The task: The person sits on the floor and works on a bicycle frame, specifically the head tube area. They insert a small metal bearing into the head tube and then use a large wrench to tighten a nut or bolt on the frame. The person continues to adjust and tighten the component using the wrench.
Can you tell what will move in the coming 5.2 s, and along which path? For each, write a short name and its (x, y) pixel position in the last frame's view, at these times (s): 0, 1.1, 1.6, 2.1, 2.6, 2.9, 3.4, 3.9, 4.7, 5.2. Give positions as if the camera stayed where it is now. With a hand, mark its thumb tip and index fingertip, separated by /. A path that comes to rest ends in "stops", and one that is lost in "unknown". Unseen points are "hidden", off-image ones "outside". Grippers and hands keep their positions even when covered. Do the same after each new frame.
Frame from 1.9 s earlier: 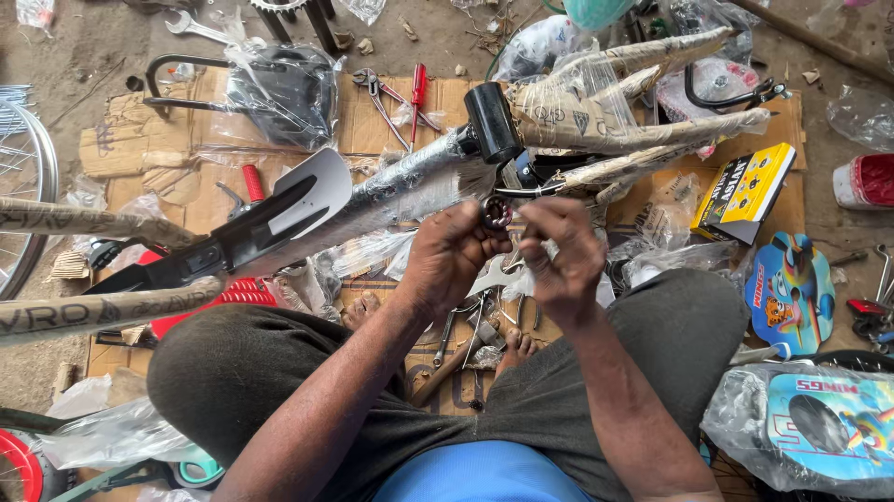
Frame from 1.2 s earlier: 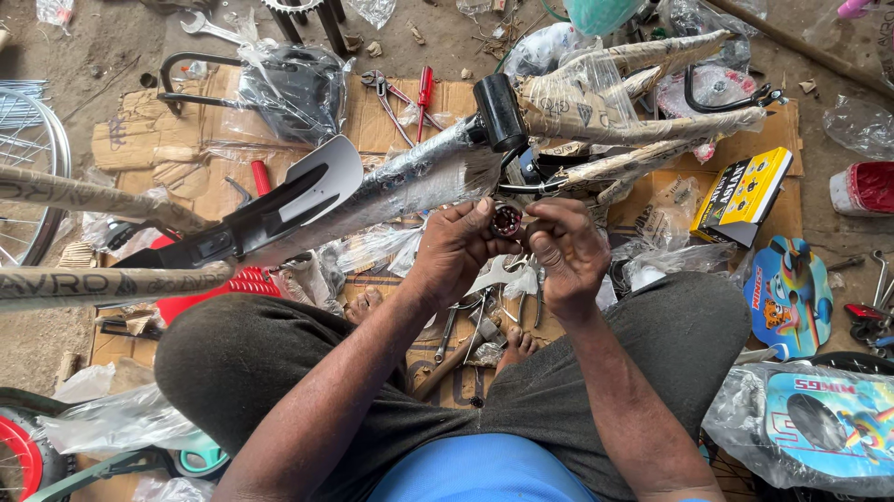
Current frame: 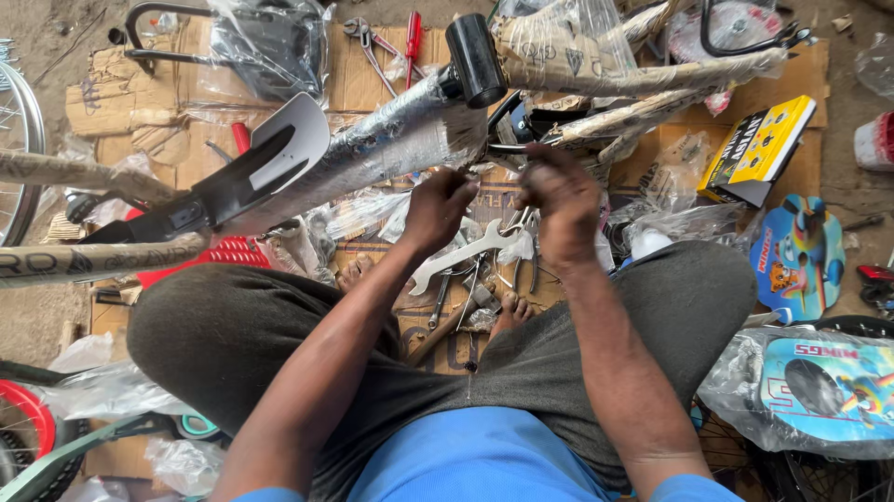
black bearing cup with red grease: hidden (562, 154) (625, 151) (652, 186) (807, 123) (733, 107) (629, 114) (528, 122) (532, 105) (520, 106)
flat metal bracket with hole and bolt: hidden hidden (515, 201) (561, 210) (644, 201) (618, 182) (517, 111) (506, 96) stops
left hand: (473, 187)/(466, 191) (465, 212)/(454, 208) (527, 174)/(522, 175) (554, 143)/(532, 105) (569, 159)/(600, 176) (552, 238)/(549, 165) (496, 133)/(497, 117) (487, 95)/(475, 100) (502, 95)/(485, 88) (499, 99)/(486, 86)
right hand: (534, 175)/(531, 156) (581, 152)/(578, 137) (632, 153)/(647, 130) (683, 189)/(675, 174) (875, 145)/(825, 117) (790, 108)/(723, 91) (687, 130)/(709, 125) (509, 136)/(553, 108) (512, 120)/(541, 103) (498, 116)/(539, 100)

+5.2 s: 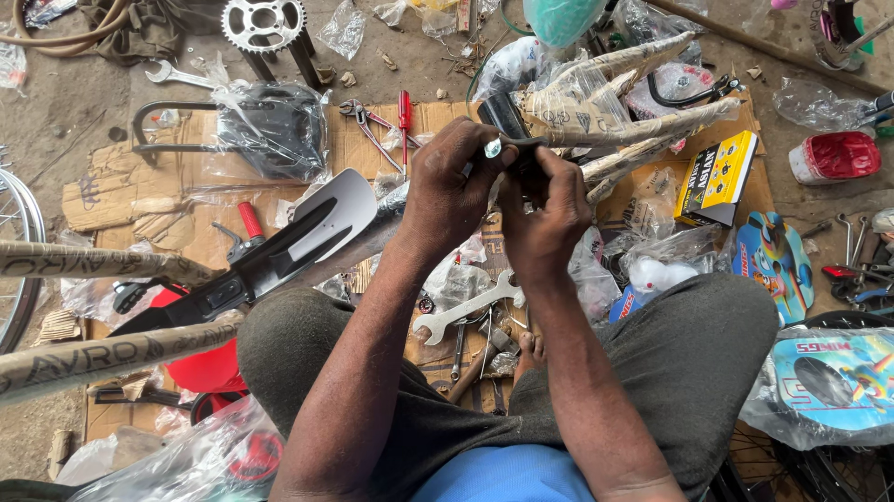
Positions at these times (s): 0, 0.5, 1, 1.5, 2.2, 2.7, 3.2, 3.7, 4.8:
right hand: (505, 168)/(540, 152) (513, 160)/(532, 146) (510, 165)/(533, 149) (505, 173)/(519, 152) (505, 169)/(536, 146) (521, 158)/(530, 158) (526, 165)/(531, 166) (513, 174)/(544, 153) (517, 160)/(540, 158)

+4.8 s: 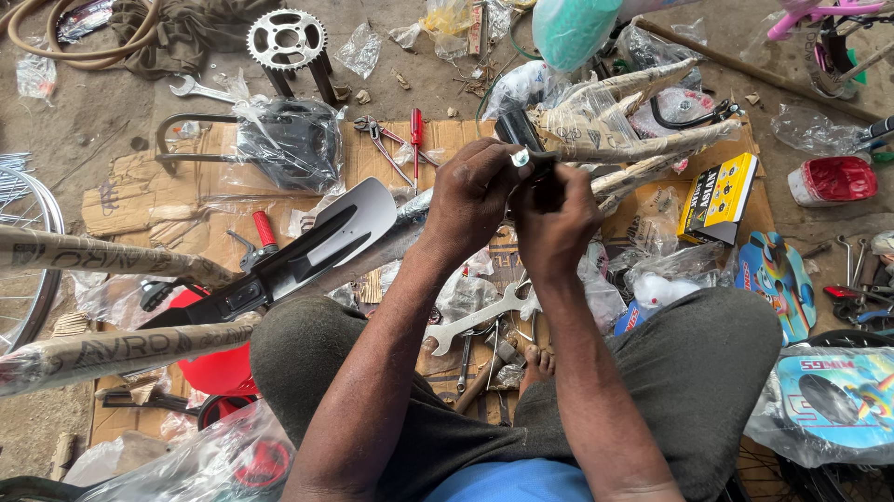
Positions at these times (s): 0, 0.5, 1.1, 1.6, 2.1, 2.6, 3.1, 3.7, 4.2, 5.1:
right hand: (524, 170)/(546, 168) (548, 169)/(544, 167) (531, 184)/(546, 177) (558, 175)/(543, 178) (516, 185)/(550, 170) (533, 173)/(546, 166) (523, 185)/(532, 172) (533, 185)/(558, 165) (529, 186)/(556, 160) (538, 180)/(542, 177)

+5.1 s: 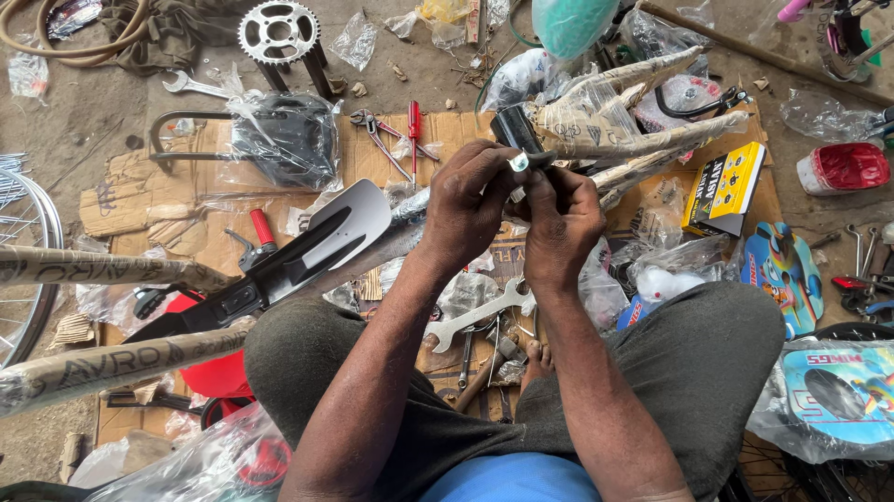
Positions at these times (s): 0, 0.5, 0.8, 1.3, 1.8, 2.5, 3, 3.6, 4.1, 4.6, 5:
left hand: (518, 174)/(519, 158) (517, 174)/(517, 157) (517, 170)/(516, 155) (515, 168)/(513, 153) (522, 159)/(512, 149) (510, 196)/(492, 172) (485, 212)/(493, 178) (498, 195)/(491, 175) (472, 187)/(477, 163) (513, 178)/(508, 165) (513, 173)/(506, 164)
right hand: (539, 177)/(543, 174) (543, 171)/(543, 168) (523, 184)/(546, 168) (519, 177)/(549, 166) (534, 185)/(546, 162) (503, 192)/(542, 164) (512, 184)/(532, 175) (511, 186)/(538, 173) (520, 185)/(545, 170) (522, 177)/(548, 165) (532, 173)/(542, 169)

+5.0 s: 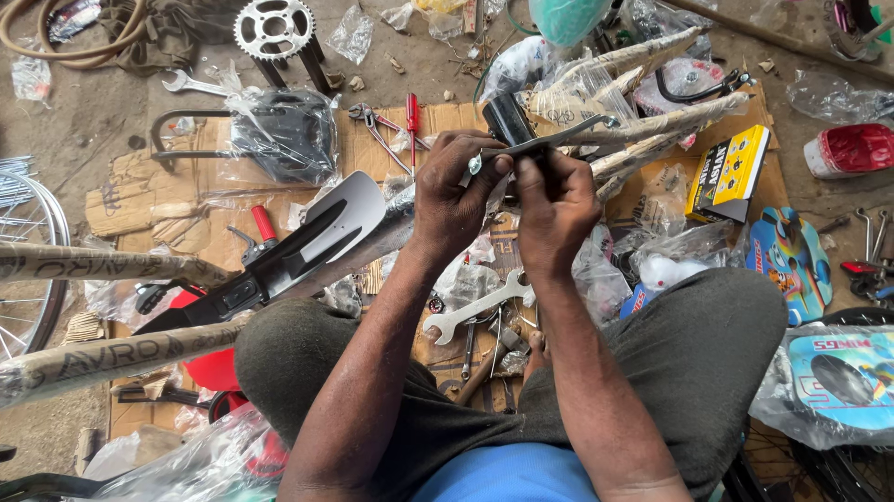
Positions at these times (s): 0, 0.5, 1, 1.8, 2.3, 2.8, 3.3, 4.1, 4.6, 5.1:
left hand: (507, 160)/(500, 150) (508, 160)/(503, 154) (513, 160)/(506, 150) (515, 160)/(506, 149) (515, 160)/(509, 153) (508, 157)/(492, 132) (533, 177)/(479, 85) (505, 169)/(488, 109) (499, 168)/(480, 110) (501, 173)/(478, 110)
right hand: (526, 160)/(538, 155) (504, 177)/(541, 157) (524, 167)/(531, 170) (518, 160)/(539, 157) (545, 161)/(531, 159) (534, 160)/(535, 180) (517, 166)/(536, 161) (513, 162)/(528, 172) (514, 176)/(528, 183) (508, 176)/(541, 187)

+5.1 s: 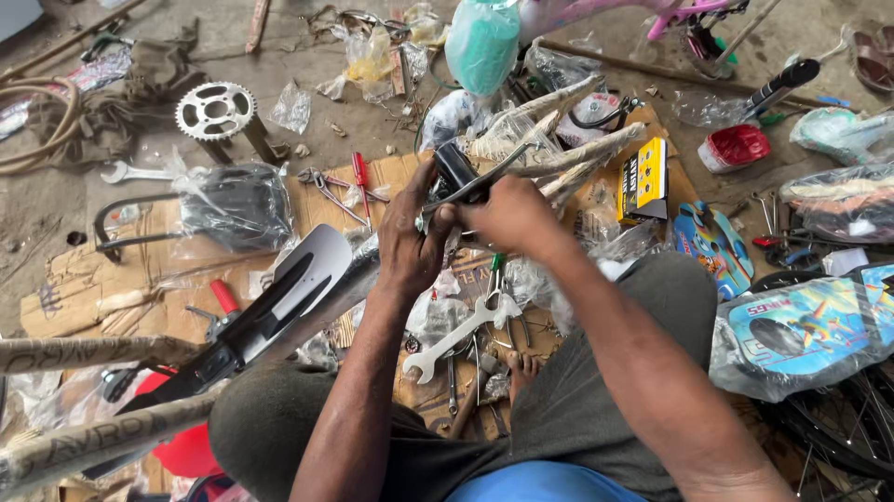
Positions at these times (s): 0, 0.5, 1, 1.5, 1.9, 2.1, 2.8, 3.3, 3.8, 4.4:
large silver double open-ended wrench: (453, 337) (453, 337) (453, 337) (453, 337) (453, 337) (453, 337) (449, 312) (538, 255) (617, 137) (622, 141)
left hand: (453, 209)/(424, 160) (454, 207)/(427, 161) (454, 207)/(424, 162) (458, 204)/(430, 159) (460, 206)/(434, 165) (460, 204)/(439, 174) (442, 198)/(430, 184) (454, 200)/(442, 189) (465, 211)/(446, 190) (469, 201)/(442, 192)
right hand: (459, 212)/(490, 217) (480, 212)/(498, 199) (465, 219)/(478, 225) (459, 204)/(463, 218) (471, 280)/(478, 273) (472, 324)/(470, 307) (458, 330)/(456, 329) (523, 278)/(517, 273) (662, 110)/(615, 116) (663, 128)/(619, 115)

